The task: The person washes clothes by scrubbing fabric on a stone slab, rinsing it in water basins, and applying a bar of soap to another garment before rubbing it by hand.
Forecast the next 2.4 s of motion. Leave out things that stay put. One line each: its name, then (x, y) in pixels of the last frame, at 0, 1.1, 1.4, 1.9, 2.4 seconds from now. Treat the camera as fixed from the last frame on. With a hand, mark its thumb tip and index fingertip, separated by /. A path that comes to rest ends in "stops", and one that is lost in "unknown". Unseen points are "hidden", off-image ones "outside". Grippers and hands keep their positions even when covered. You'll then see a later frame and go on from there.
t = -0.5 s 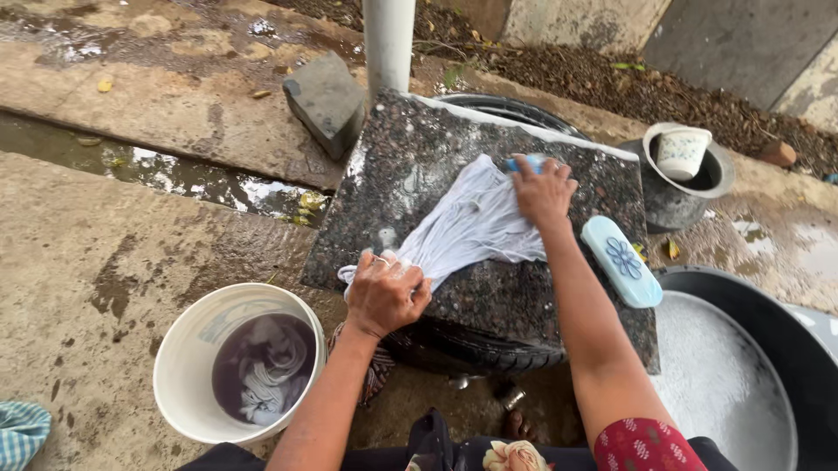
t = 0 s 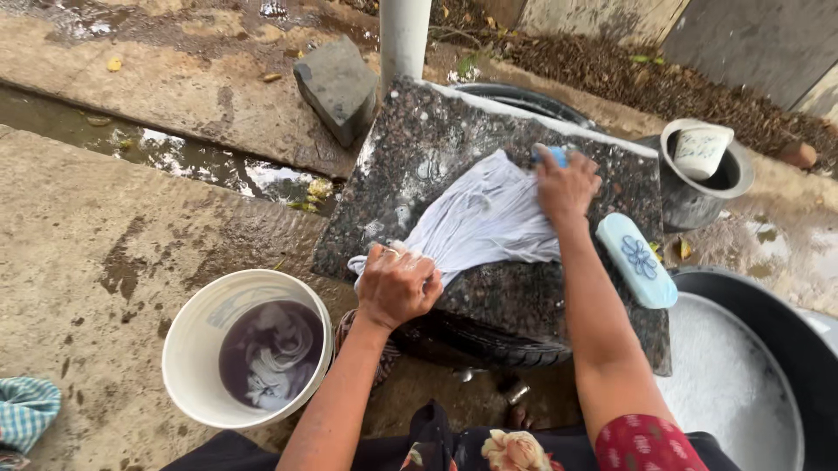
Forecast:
blue scrub brush: (551, 157) (553, 163) (419, 220) (415, 210) (465, 184)
white garment: (478, 220) (477, 228) (501, 226) (502, 229) (514, 233)
right hand: (538, 160)/(539, 144) (543, 167)/(547, 147) (432, 236)/(413, 228) (438, 209)/(438, 198) (459, 196)/(459, 193)

